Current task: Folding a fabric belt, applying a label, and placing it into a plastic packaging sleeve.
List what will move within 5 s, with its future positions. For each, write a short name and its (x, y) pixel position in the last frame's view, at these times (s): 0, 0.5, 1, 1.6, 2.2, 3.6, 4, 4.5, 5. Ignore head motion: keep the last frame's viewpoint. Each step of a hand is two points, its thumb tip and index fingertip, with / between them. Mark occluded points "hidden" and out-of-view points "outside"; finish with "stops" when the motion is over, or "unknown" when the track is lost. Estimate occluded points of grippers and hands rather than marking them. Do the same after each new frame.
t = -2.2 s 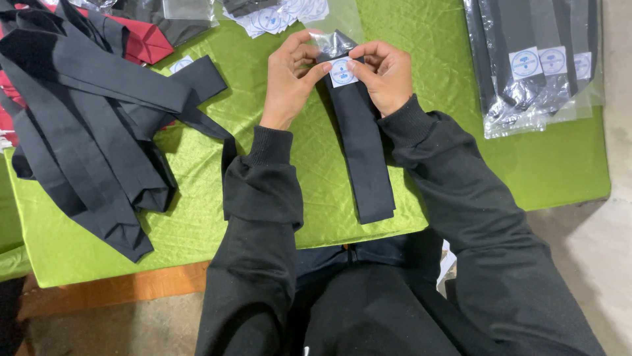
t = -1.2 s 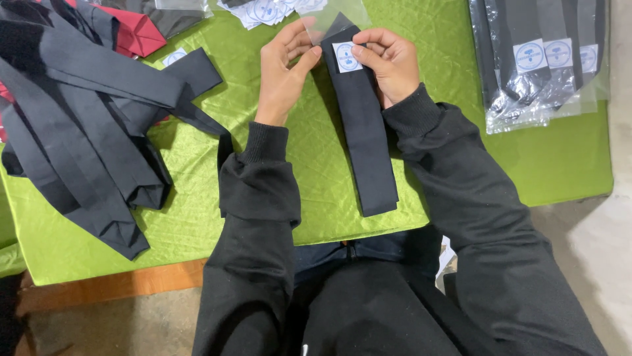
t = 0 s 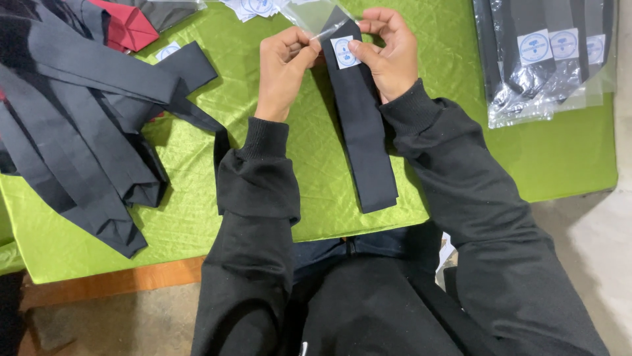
white label with blue logo: (346, 51) (344, 54) (344, 54) (336, 63) (338, 57) (328, 53) (326, 39) (327, 43) (333, 42)
clear plastic sleeve: (314, 14) (332, 13) (324, 12) (316, 18) (312, 17) stops
left hand: (320, 41)/(316, 55) (314, 35)/(312, 28) (316, 37)/(314, 28) (312, 36)/(311, 14) (320, 37)/(311, 10) (325, 40)/(312, 14) (306, 30)/(313, 18) (299, 25)/(316, 9) (316, 29)/(316, 11)
right hand: (350, 44)/(365, 16) (346, 46)/(354, 22) (350, 41)/(357, 20) (341, 50)/(355, 16) (345, 44)/(363, 9) (341, 72)/(350, 11) (340, 57)/(359, 60) (325, 61)/(328, 37) (321, 64)/(339, 46)

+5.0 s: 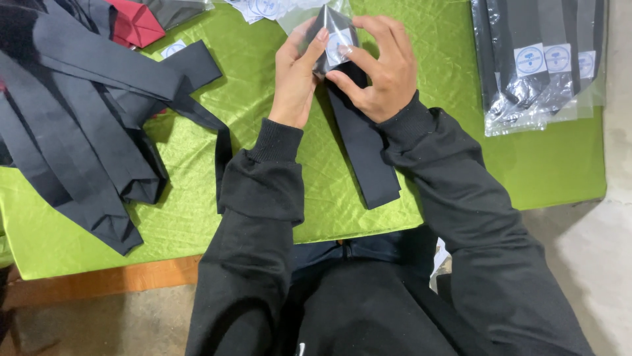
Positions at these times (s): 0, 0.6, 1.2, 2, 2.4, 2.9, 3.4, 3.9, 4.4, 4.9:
folded black fabric tie: (359, 119) (351, 114) (351, 114) (352, 115) (351, 115) (342, 104) (331, 80) (322, 57) (312, 34) (311, 33)
white label with blue logo: (339, 46) (329, 57) (328, 57) (327, 56) (325, 54) (314, 40) (300, 12) hidden hidden hidden
clear plastic sleeve: (318, 25) (315, 30) (315, 31) (313, 31) (315, 31) (312, 31) (310, 31) (308, 30) stops
left hand: (323, 34)/(323, 16) (334, 45)/(305, 22) (325, 35)/(321, 34) (307, 30)/(323, 38) (331, 42)/(330, 35) (330, 43)/(330, 31) (329, 43)/(328, 35) (326, 42)/(325, 30) (321, 39)/(312, 24) (321, 38)/(316, 26)
right hand: (328, 67)/(345, 50) (341, 71)/(367, 59) (339, 66)/(360, 59) (335, 70)/(353, 44) (345, 74)/(357, 28) (343, 90)/(357, 21) (341, 105)/(350, 25) (338, 99)/(352, 20) (342, 85)/(356, 17) (346, 108)/(344, 31)

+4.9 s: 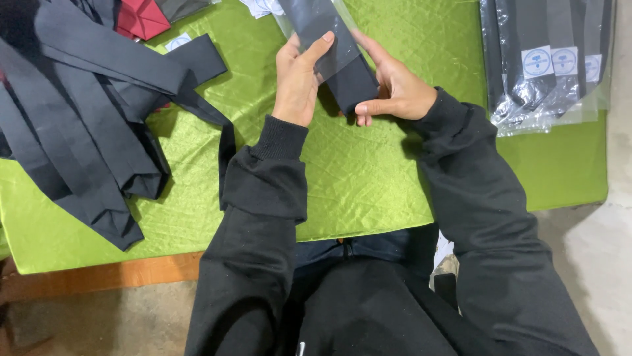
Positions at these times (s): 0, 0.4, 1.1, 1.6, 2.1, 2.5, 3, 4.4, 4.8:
folded black fabric tie: (321, 30) (320, 23) (344, 44) (310, 32) (331, 55) (344, 46) (328, 56) (324, 38) (314, 45)
clear plastic sleeve: (316, 24) (319, 23) (342, 44) (310, 32) (331, 55) (344, 46) (331, 56) (324, 43) (316, 49)
left hand: (330, 35)/(326, 22) (336, 37)/(330, 26) (331, 108)/(335, 77) (262, 85)/(253, 54) (248, 63)/(206, 34) (252, 61)/(252, 45) (298, 81)/(278, 46) (234, 78)/(251, 87) (235, 73)/(222, 58)
right hand: (353, 106)/(354, 28) (350, 82)/(366, 18) (417, 20)/outside (393, 22)/(396, 2) (394, 22)/(394, 12) (293, 76)/(276, 40) (305, 67)/(298, 32) (425, 33)/(429, 30) (413, 23)/(407, 14)

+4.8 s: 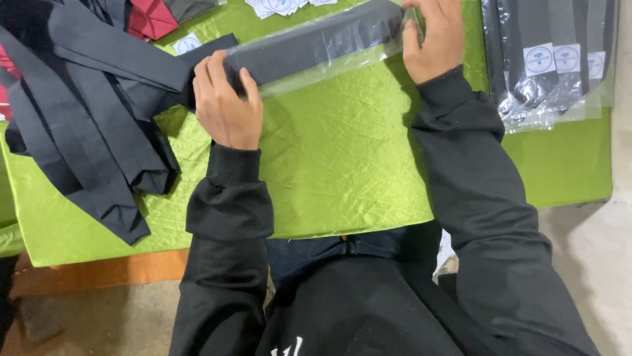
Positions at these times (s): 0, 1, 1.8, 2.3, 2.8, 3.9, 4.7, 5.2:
folded black fabric tie: (316, 44) (336, 54) (339, 57) (330, 60) (322, 34) (317, 56) (329, 52) (338, 57)
white label with blue logo: hidden hidden hidden hidden hidden (387, 28) (384, 23) (485, 50)
clear plastic sleeve: (318, 47) (338, 56) (338, 60) (330, 63) (322, 34) (317, 59) (331, 56) (338, 55)
left hand: (239, 71)/(226, 57) (287, 77)/(276, 45) (286, 77)/(278, 46) (250, 75)/(247, 47) (236, 67)/(245, 76) (282, 85)/(272, 51) (286, 87)/(264, 54) (293, 77)/(247, 53)
right hand: (414, 20)/(408, 12) (277, 85)/(269, 45) (387, 21)/outside (396, 27)/(395, 8) (441, 7)/(434, 13) (313, 56)/(309, 22) (403, 19)/outside (367, 49)/(372, 51)

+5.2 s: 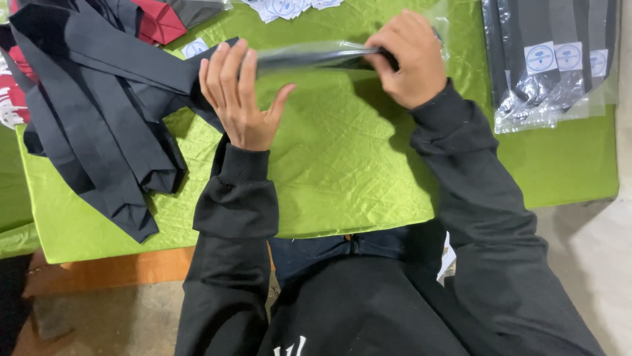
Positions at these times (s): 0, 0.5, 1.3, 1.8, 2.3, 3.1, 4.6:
folded black fabric tie: (341, 57) (570, 27) (566, 20) (570, 23) stops
white label with blue logo: (486, 48) (563, 66) (570, 67) (576, 68) stops
clear plastic sleeve: (341, 55) (570, 30) (566, 22) (572, 28) stops
long unfolded black fabric tie: (136, 58) (136, 58) (136, 58) (136, 58) (155, 58) (250, 76) (219, 62)
left hand: (296, 77)/(251, 54) (281, 78)/(261, 53) (213, 75)/(200, 70) (182, 83)/(138, 66) (200, 82)/(202, 95) (77, 116)/(112, 136) (314, 68)/(327, 45)
right hand: (368, 49)/(373, 50) outside/(614, 5) (545, 21)/outside (339, 59)/(338, 51) (305, 87)/(297, 44) (477, 41)/outside (352, 63)/(347, 57)

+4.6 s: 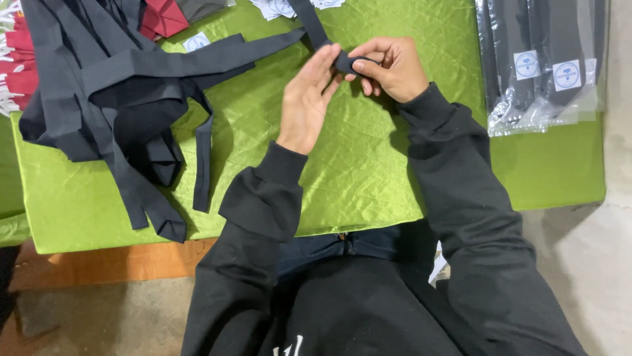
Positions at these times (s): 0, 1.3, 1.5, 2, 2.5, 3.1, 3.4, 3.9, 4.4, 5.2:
long unfolded black fabric tie: (222, 57) (233, 60) (231, 59) (235, 59) (237, 57) (240, 57) (242, 57) (246, 56) (256, 55) (261, 67)
left hand: (316, 66)/(329, 45) (323, 58)/(329, 39) (326, 57)/(331, 40) (329, 58)/(336, 50) (336, 63)/(335, 51) (335, 62)/(337, 54) (330, 62)/(334, 54) (327, 61)/(333, 54) (328, 61)/(338, 58) (308, 65)/(263, 39)
right hand: (353, 63)/(348, 57) (381, 31)/(356, 65) (369, 38)/(360, 73) (355, 55)/(355, 78) (362, 44)/(364, 77) (357, 52)/(359, 81) (377, 38)/(372, 80) (371, 41)/(356, 84) (345, 65)/(342, 84) (364, 47)/(356, 79)

